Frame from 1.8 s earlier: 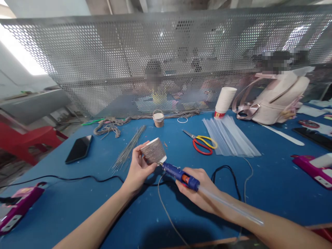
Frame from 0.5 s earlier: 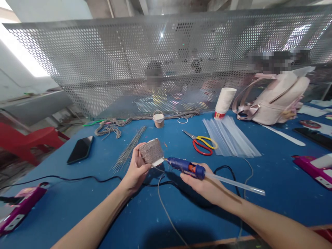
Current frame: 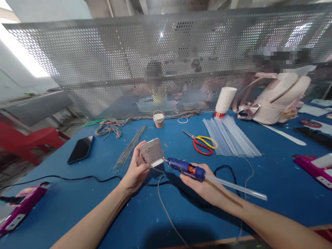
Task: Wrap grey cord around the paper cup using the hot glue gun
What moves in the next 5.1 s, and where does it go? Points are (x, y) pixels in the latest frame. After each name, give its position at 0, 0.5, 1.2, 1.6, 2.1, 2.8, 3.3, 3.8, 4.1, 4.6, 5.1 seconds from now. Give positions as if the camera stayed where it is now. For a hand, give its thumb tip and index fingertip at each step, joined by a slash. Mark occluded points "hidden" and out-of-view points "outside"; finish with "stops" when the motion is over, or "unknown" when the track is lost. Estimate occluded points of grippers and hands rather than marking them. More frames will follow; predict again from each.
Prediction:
blue hot glue gun: (186, 169) (183, 178) (181, 180) (183, 176) (184, 174) (184, 174) (184, 175) (184, 172) (184, 173) (189, 164) (187, 156)
left hand: (153, 163)/(147, 142) (152, 162)/(147, 141) (155, 163)/(145, 143) (152, 163)/(145, 142) (150, 163)/(146, 142) (147, 164)/(148, 141) (148, 165)/(148, 143) (146, 165)/(148, 141) (144, 165)/(148, 141) (146, 159)/(147, 142) (148, 158)/(144, 145)
right hand: (182, 175)/(192, 181) (180, 182)/(189, 187) (179, 185)/(187, 189) (179, 180)/(190, 186) (180, 179)/(190, 185) (180, 181)/(191, 186) (180, 182)/(191, 188) (181, 180)/(192, 185) (180, 181)/(192, 185) (185, 169)/(193, 173) (198, 155)/(187, 152)

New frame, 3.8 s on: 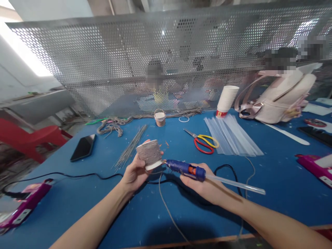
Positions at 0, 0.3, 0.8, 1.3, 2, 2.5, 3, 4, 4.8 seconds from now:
cord-wrapped paper cup: (149, 154) (149, 154) (149, 151) (152, 151) (161, 153) (165, 158) (166, 161) stops
blue hot glue gun: (186, 170) (186, 171) (191, 162) (188, 154) (194, 152) stops
grey cord strand: (168, 210) (168, 210) (167, 209) (168, 210) (166, 204) (188, 209) (190, 211) (190, 209) (192, 208)
left hand: (147, 163)/(149, 139) (145, 163)/(150, 140) (147, 157)/(148, 140) (149, 156)/(145, 144) (165, 162)/(150, 154) (168, 162)/(158, 156) (169, 164)/(161, 158) stops
right hand: (182, 178)/(193, 183) (181, 179)/(193, 183) (186, 167)/(194, 171) (199, 154)/(188, 151) (166, 180)/(171, 172) (175, 170)/(172, 175) (176, 169)/(175, 174) (179, 169)/(179, 173) (179, 169)/(180, 173)

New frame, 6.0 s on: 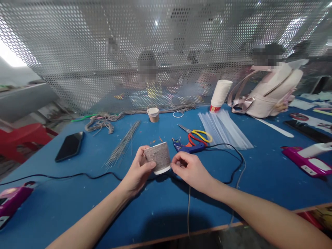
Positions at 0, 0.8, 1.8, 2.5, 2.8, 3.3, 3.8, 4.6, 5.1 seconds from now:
cord-wrapped paper cup: (158, 158) (157, 158) (161, 155) (160, 157) (159, 156) (161, 155) (161, 156) (156, 154) (153, 150)
grey cord strand: (189, 202) (190, 207) (191, 206) (190, 208) (191, 209) (192, 207) (192, 207) (193, 207) (176, 180)
left hand: (158, 162)/(152, 151) (162, 164)/(152, 147) (164, 167)/(155, 148) (166, 166)/(156, 146) (163, 164)/(156, 145) (161, 166)/(154, 143) (164, 166)/(155, 147) (161, 163)/(148, 147) (158, 159)/(145, 145)
right hand: (173, 166)/(174, 169) (171, 168)/(172, 171) (172, 164)/(173, 167) (169, 167)/(171, 170) (170, 166)/(172, 169) (170, 165)/(174, 170) (169, 163)/(173, 169) (171, 165)/(171, 170) (179, 214)/(172, 202)

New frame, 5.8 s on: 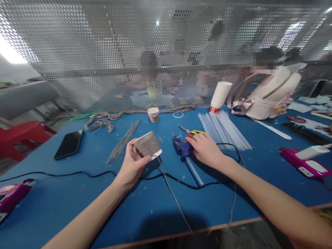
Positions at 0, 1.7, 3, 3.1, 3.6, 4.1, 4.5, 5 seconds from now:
cord-wrapped paper cup: (148, 146) (158, 150) (144, 145) (145, 145) (149, 146) stops
blue hot glue gun: (184, 148) (182, 176) (219, 143) (206, 145) (185, 167) (183, 168) stops
grey cord strand: (174, 196) (180, 207) (165, 195) (167, 195) stops
left hand: (153, 156)/(140, 141) (165, 159)/(150, 152) (148, 154)/(140, 144) (149, 154)/(140, 144) (155, 155)/(140, 147) (156, 157)/(140, 148) stops
right hand: (196, 146)/(187, 140) (173, 183)/(168, 179) (203, 152)/(201, 153) (195, 151)/(193, 155) (181, 173)/(186, 176) (179, 174)/(184, 176) stops

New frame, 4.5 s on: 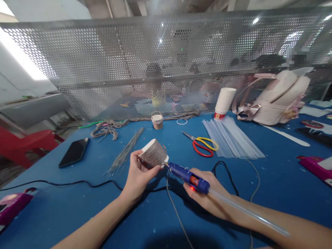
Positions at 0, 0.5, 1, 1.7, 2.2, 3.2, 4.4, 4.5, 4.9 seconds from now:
blue hot glue gun: (189, 178) (190, 180) (192, 180) (194, 174) (194, 178) (190, 186) (197, 175) (197, 172) (197, 170)
left hand: (160, 165)/(144, 155) (161, 165)/(145, 154) (160, 166)/(144, 153) (159, 165)/(147, 151) (160, 166)/(145, 152) (162, 166)/(146, 153) (158, 167)/(150, 147) (158, 166)/(150, 147) (156, 167)/(152, 146)
right hand: (186, 185)/(191, 188) (187, 187)/(192, 190) (188, 186)/(194, 189) (189, 183)/(198, 186) (188, 185)/(195, 189) (186, 193)/(193, 196) (188, 184)/(199, 188) stops

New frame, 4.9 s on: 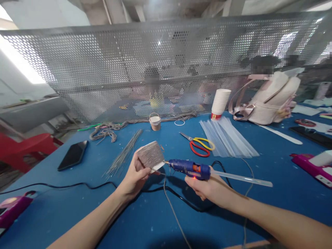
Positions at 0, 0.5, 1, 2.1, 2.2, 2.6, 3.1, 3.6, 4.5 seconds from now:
cord-wrapped paper cup: (151, 157) (150, 157) (150, 157) (141, 155) (142, 156) (147, 158) (153, 161) stops
blue hot glue gun: (189, 169) (189, 168) (189, 167) (179, 155) (183, 153) stops
grey cord strand: (172, 210) (172, 210) (172, 211) (167, 215) (167, 216) (170, 220) (191, 225) stops
left hand: (153, 168)/(150, 147) (153, 168)/(149, 148) (152, 169)/(149, 146) (144, 165)/(137, 147) (147, 167)/(135, 149) (154, 170)/(139, 153) (159, 171)/(147, 158) (160, 172)/(150, 158) (159, 172)/(150, 157)
right hand: (183, 182)/(195, 187) (184, 180)/(196, 188) (184, 181)/(198, 189) (186, 157)/(175, 154) (174, 161)/(167, 153) (158, 181)/(163, 172) (167, 171)/(165, 174) (167, 172)/(169, 174) (167, 172)/(170, 174)

